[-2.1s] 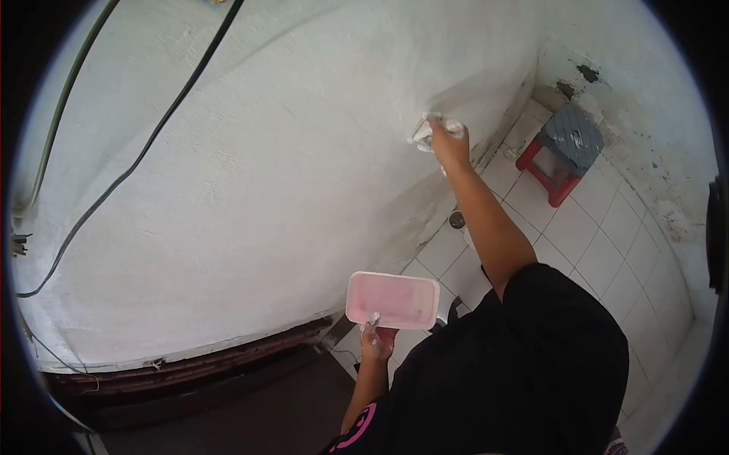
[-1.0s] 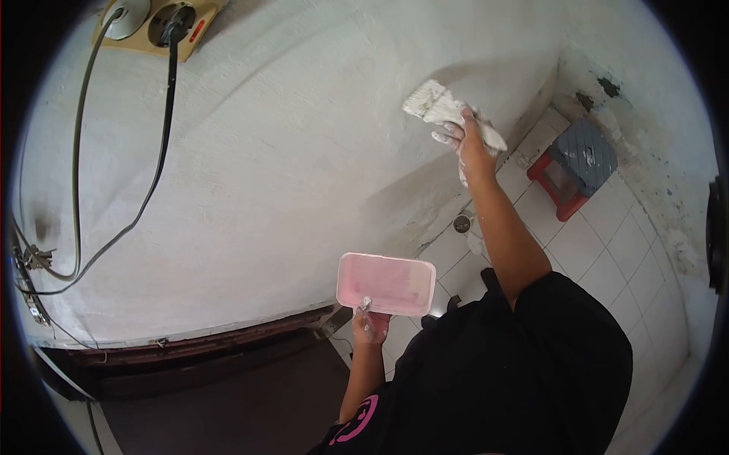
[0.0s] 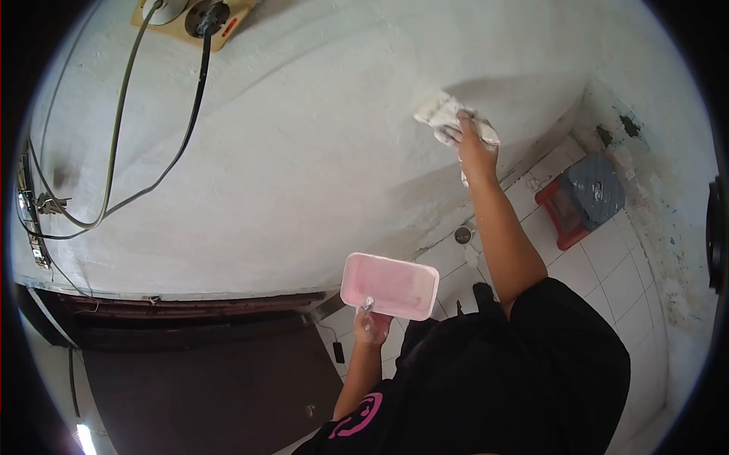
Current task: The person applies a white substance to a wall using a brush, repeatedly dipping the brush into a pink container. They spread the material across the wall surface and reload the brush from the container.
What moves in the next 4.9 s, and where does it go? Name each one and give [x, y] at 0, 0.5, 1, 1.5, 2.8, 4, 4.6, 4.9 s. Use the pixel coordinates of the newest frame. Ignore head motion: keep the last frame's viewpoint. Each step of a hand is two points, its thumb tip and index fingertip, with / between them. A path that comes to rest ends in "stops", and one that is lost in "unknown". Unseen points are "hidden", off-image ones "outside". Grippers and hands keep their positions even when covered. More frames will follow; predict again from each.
pink plastic container: [390, 286] [395, 293] [388, 288] [375, 297] [500, 270] [481, 232] [451, 232] [446, 244]
white-coated paintbrush: [454, 118] [475, 166] [468, 128] [434, 100] [561, 297] [528, 234] [499, 112] [504, 80]
left hand: [369, 302]/[376, 282] [370, 309]/[381, 291] [364, 304]/[374, 286] [353, 311]/[363, 293] [485, 295]/[479, 267] [472, 252]/[459, 234] [441, 248]/[436, 240] [439, 260]/[430, 254]
right hand: [459, 113]/[460, 110] [477, 160]/[476, 157] [479, 128]/[478, 122] [445, 104]/[442, 95] [558, 299]/[558, 294] [524, 230]/[524, 233] [515, 106]/[502, 107] [526, 81]/[512, 76]

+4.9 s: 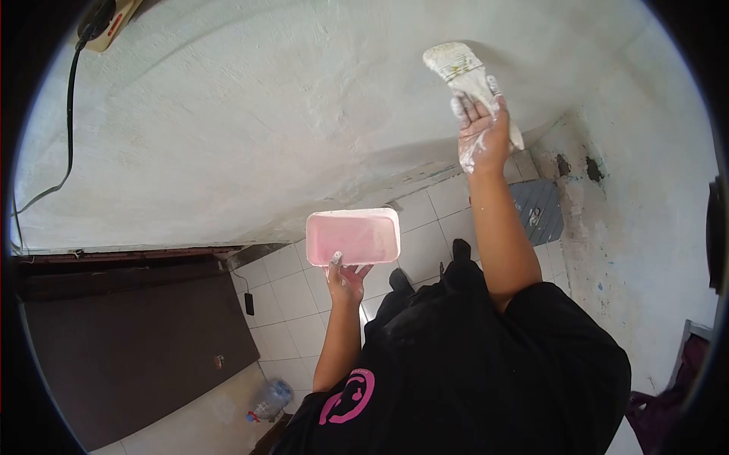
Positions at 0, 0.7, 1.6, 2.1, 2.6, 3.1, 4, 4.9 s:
pink plastic container: [353, 237] [340, 244] [334, 251] [330, 251] [330, 252] [330, 248] [312, 253] [319, 250]
white-coated paintbrush: [472, 84] [466, 77] [439, 150] [454, 116] [485, 77] [429, 207] [399, 179] [383, 166]
left hand: [340, 255]/[336, 243] [324, 261]/[326, 248] [316, 267]/[323, 253] [310, 266]/[317, 251] [312, 268]/[319, 251] [302, 263]/[316, 246] [286, 264]/[297, 251] [292, 257]/[304, 247]
right hand: [499, 97]/[484, 82] [487, 89]/[479, 72] [442, 147]/[442, 142] [463, 124]/[461, 118] [502, 88]/[493, 72] [447, 203]/[436, 194] [407, 179]/[404, 173] [390, 169]/[390, 164]

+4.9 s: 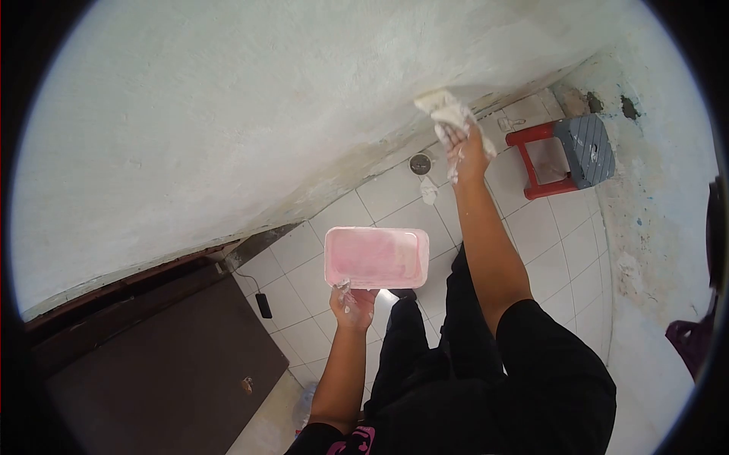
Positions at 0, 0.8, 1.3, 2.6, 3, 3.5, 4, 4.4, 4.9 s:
pink plastic container: [377, 257] [370, 261] [360, 261] [333, 258] [335, 264] [336, 263] [334, 266] [340, 259] [352, 253]
white-coated paintbrush: [454, 118] [455, 98] [430, 121] [372, 266] [324, 281] [317, 280] [358, 256] [332, 274] [327, 271]
left hand: [339, 277]/[352, 256] [337, 282]/[347, 260] [333, 282]/[340, 261] [311, 292]/[314, 266] [322, 296]/[315, 270] [322, 298]/[310, 276] [317, 303]/[313, 278] [326, 292]/[316, 268] [331, 287]/[329, 261]
right hand: [468, 121]/[461, 114] [478, 118]/[469, 101] [443, 133]/[441, 124] [385, 265]/[382, 259] [326, 286]/[326, 277] [320, 287]/[319, 276] [365, 253]/[368, 250] [341, 278]/[340, 270] [335, 278]/[332, 260]

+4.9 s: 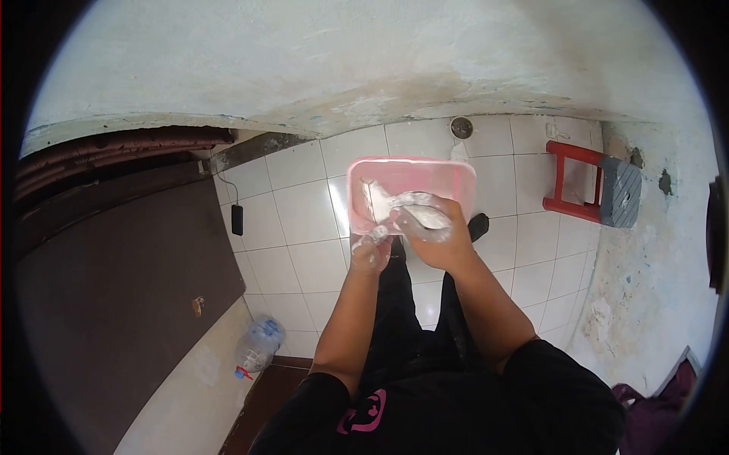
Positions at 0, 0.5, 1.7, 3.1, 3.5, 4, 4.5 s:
pink plastic container: [411, 197] [391, 190] [417, 163] [429, 175] [440, 176] [449, 181] [407, 187]
white-coated paintbrush: [398, 208] [452, 200] [549, 97] [564, 107] [564, 114] [546, 122] [568, 126]
left hand: [373, 230]/[371, 196] [356, 228]/[360, 196] [378, 193]/[385, 161] [395, 202]/[398, 172] [405, 203]/[409, 171] [416, 208]/[419, 176] [368, 216]/[377, 185]
right hand: [401, 221]/[416, 195] [475, 198]/[467, 195] [563, 129]/[559, 119] [575, 138]/[568, 126] [575, 141]/[570, 131] [558, 140]/[551, 131] [584, 175]/[576, 147]

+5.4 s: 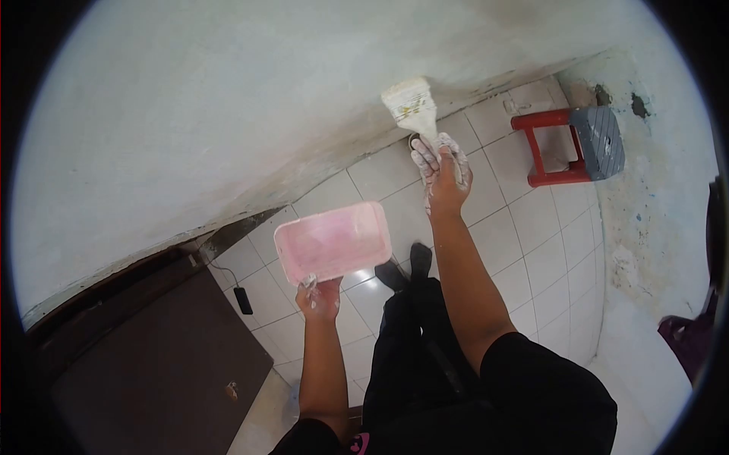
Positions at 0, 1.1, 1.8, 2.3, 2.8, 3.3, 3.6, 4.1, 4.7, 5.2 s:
pink plastic container: [333, 242] [390, 226] [358, 234] [346, 249] [348, 258] [354, 257] [357, 259] [366, 260] [355, 253] [333, 252]
white-coated paintbrush: [421, 123] [388, 238] [378, 236] [334, 248] [338, 266] [373, 267] [366, 260] [353, 264] [339, 267] [365, 274]
left hand: [306, 281]/[311, 251] [354, 263]/[353, 227] [327, 266]/[318, 235] [317, 279]/[312, 244] [316, 282]/[310, 249] [328, 285]/[317, 254] [330, 287]/[323, 257] [338, 285]/[332, 255] [318, 283]/[312, 246] [302, 285]/[301, 252]
right hand: [444, 148]/[440, 136] [410, 258]/[411, 234] [401, 257]/[401, 252] [361, 270]/[351, 256] [361, 290]/[367, 283] [385, 287]/[391, 280] [381, 275]/[388, 274] [368, 283]/[372, 279] [355, 285]/[359, 279] [381, 288]/[380, 278]

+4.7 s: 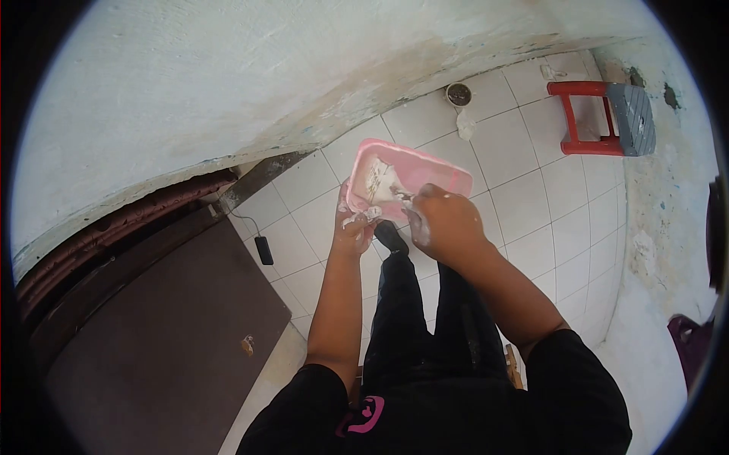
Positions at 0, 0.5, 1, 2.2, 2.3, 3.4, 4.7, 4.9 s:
pink plastic container: [409, 182] [385, 180] [381, 173] [403, 180] [405, 181] [439, 184] [231, 294] [202, 289]
white-coated paintbrush: [396, 192] [425, 202] [472, 152] [490, 52] [529, 29] [560, 214] [404, 64] hidden
left hand: [369, 212]/[360, 174] [349, 215]/[347, 180] [352, 204]/[348, 175] unknown
right hand: [413, 213]/[417, 207] [444, 217]/[440, 208] [483, 173]/[468, 177] [490, 65]/[491, 74] [530, 42]/[530, 60] [570, 234]/[548, 230] [403, 100]/[402, 79] unknown

